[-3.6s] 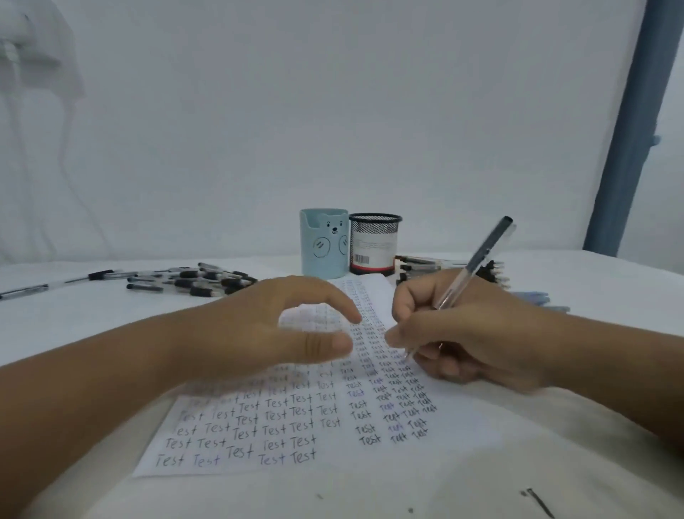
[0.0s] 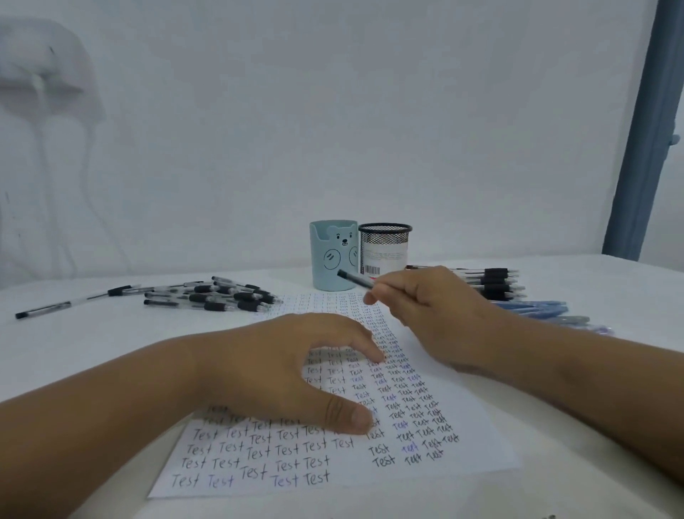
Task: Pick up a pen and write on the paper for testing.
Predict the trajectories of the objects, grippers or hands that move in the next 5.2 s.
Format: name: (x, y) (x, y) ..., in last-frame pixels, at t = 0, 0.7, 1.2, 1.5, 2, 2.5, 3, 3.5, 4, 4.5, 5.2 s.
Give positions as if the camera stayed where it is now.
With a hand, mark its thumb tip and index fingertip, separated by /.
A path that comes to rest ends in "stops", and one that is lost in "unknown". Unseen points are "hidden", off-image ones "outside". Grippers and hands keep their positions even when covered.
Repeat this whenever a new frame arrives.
clear pen with black grip: (376, 287) (442, 269) (442, 269) (442, 269) (442, 269) (442, 269) (442, 269) (442, 269) hidden hidden hidden
clear pen with black grip: hidden hidden hidden hidden (189, 307) (191, 249) (251, 261) (237, 259) (262, 272) (349, 257) (498, 323)
left hand: (383, 445)/(404, 356) (363, 362)/(371, 323) (310, 316)/(315, 292) (199, 314)/(219, 301) (188, 308)/(199, 304) (182, 234)/(175, 223) (259, 242)/(272, 271) (194, 205)/(218, 242) (224, 214)/(230, 250) (285, 210)/(354, 251) (392, 428)/(397, 353)
right hand: (374, 290)/(366, 309) (469, 264)/(453, 261) (435, 260)/(414, 253) (324, 308)/(313, 313) (312, 343)/(303, 343) (311, 344)/(303, 342) (316, 345)/(307, 341) (325, 337)/(313, 333) (314, 323)/(315, 299) (362, 322)/(400, 321) (410, 403)/(479, 400)

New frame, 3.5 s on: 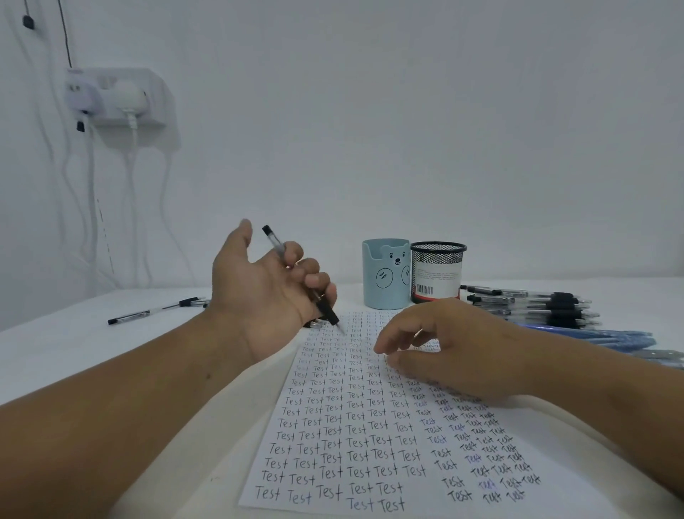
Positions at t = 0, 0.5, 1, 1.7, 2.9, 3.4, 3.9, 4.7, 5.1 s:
clear pen with black grip: (302, 278) (327, 292) (411, 279) (586, 358) (580, 354) (582, 352) (580, 350) (420, 279) (436, 297)
left hand: (265, 228)/(287, 262) (292, 236)/(300, 271) (354, 234)/(415, 273) (469, 461)/(461, 379) (463, 463)/(460, 373) (473, 497)/(499, 407) (459, 495)/(486, 410) (397, 361)/(388, 344) (381, 345)/(380, 348)
right hand: (386, 359)/(374, 354) (378, 345)/(376, 320) (424, 345)/(466, 347) (484, 435)/(565, 441) (491, 444)/(564, 452) (494, 439)/(565, 446) (499, 436)/(573, 443) (418, 275)/(424, 290) (432, 299)/(418, 294)

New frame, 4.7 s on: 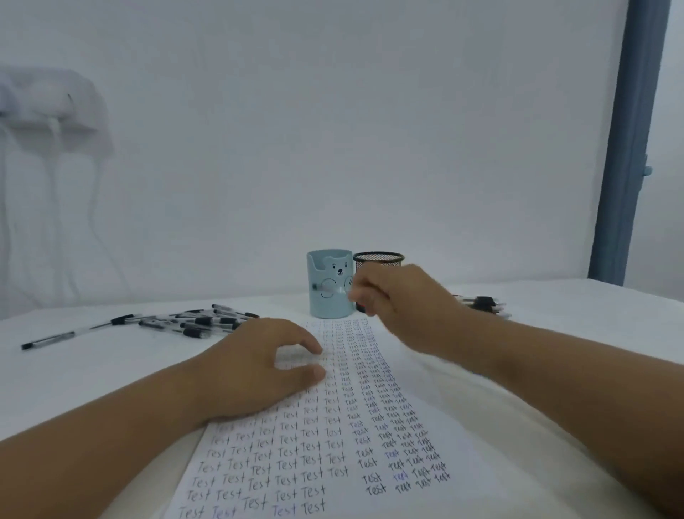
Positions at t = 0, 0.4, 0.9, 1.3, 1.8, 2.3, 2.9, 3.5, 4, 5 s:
clear pen with black grip: (355, 291) (372, 307) (441, 294) hidden hidden hidden hidden hidden hidden hidden
clear pen with black grip: hidden hidden hidden hidden hidden (190, 331) (194, 298) (284, 286) (320, 298) (234, 278)
left hand: (332, 370)/(326, 354) (320, 355)/(319, 358) (317, 350)/(315, 352) (309, 342)/(309, 347) (162, 343)/(205, 338) (188, 336)/(198, 330) (172, 252)/(188, 251) (250, 259)/(253, 265) (323, 314)/(337, 306) (192, 225)/(222, 287)
right hand: (353, 287)/(359, 301) (368, 308)/(356, 304) (460, 285)/(441, 288) (442, 277)/(424, 274) (322, 333)/(314, 341) (326, 356)/(318, 358) (329, 357)/(319, 359) (313, 313)/(309, 312) (332, 284)/(324, 281) (333, 305)/(325, 295)

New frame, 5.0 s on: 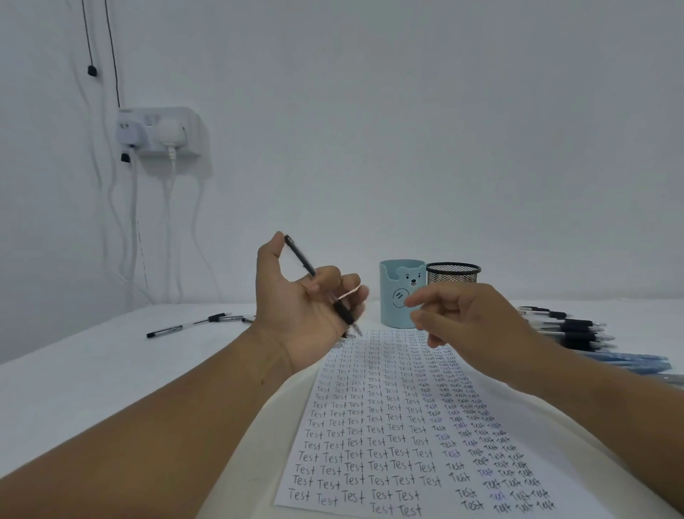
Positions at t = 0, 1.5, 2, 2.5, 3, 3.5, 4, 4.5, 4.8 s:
clear pen with black grip: (323, 285) (605, 383) (607, 391) (608, 395) (612, 392) (610, 390) (614, 388) (578, 320) (458, 291)
left hand: (287, 236)/(314, 293) (469, 422)/(462, 369) (467, 422)/(463, 372) (448, 415)/(448, 366) (452, 412)/(447, 362) (446, 410)/(448, 364) (463, 422)/(460, 373) (468, 419)/(460, 371) (465, 416)/(457, 369)
right hand: (412, 314)/(405, 304) (511, 441)/(579, 438) (521, 445)/(594, 459) (516, 446)/(594, 461) (528, 446)/(598, 455) (529, 448)/(600, 455) (531, 445)/(601, 450) (501, 305)/(562, 363) (442, 290)/(446, 314)

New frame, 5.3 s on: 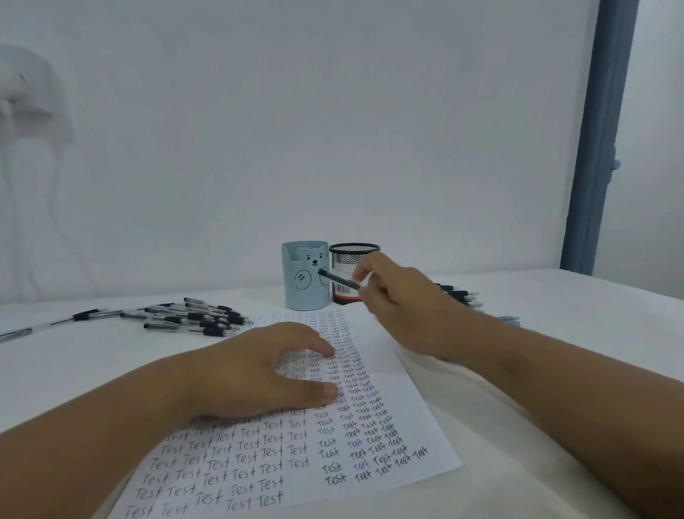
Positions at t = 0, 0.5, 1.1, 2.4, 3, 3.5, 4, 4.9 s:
clear pen with black grip: (359, 287) (419, 284) hidden hidden hidden hidden hidden hidden
clear pen with black grip: hidden hidden hidden (233, 301) (192, 273) (220, 281) (298, 285) (440, 342)
left hand: (339, 395)/(344, 349) (339, 392)/(345, 350) (333, 361)/(338, 332) (232, 307)/(250, 281) (150, 223)/(184, 260) (174, 233)/(192, 271) (232, 243)/(300, 271) (345, 414)/(354, 357)
right hand: (364, 285)/(354, 285) (435, 285)/(420, 290) (403, 271)/(385, 263) (308, 345)/(300, 346) (317, 342)/(308, 344) (304, 317)/(301, 301) (330, 316)/(342, 327) (388, 411)/(431, 412)

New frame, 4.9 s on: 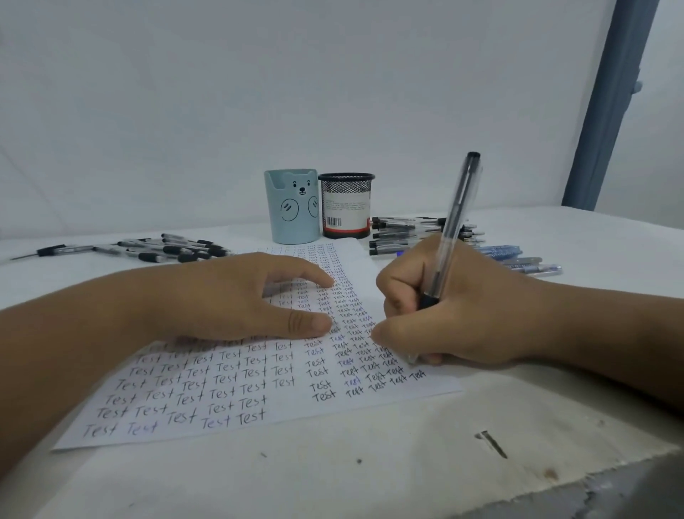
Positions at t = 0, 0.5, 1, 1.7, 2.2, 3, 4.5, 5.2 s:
clear pen with black grip: (444, 255) (446, 257) (445, 257) (450, 255) (447, 253) (380, 209) hidden hidden
left hand: (335, 333)/(346, 282) (337, 335)/(346, 284) (337, 335)/(347, 282) (339, 333)/(348, 284) (335, 333)/(344, 281) (318, 279)/(321, 271) (148, 256)/(165, 248) (129, 254)/(123, 259)
right hand: (382, 332)/(432, 328) (379, 330)/(432, 322) (383, 333)/(431, 324) (389, 324)/(439, 311) (381, 322)/(437, 310) (381, 207)/(374, 214) (295, 289)/(284, 290) (299, 286)/(287, 288)

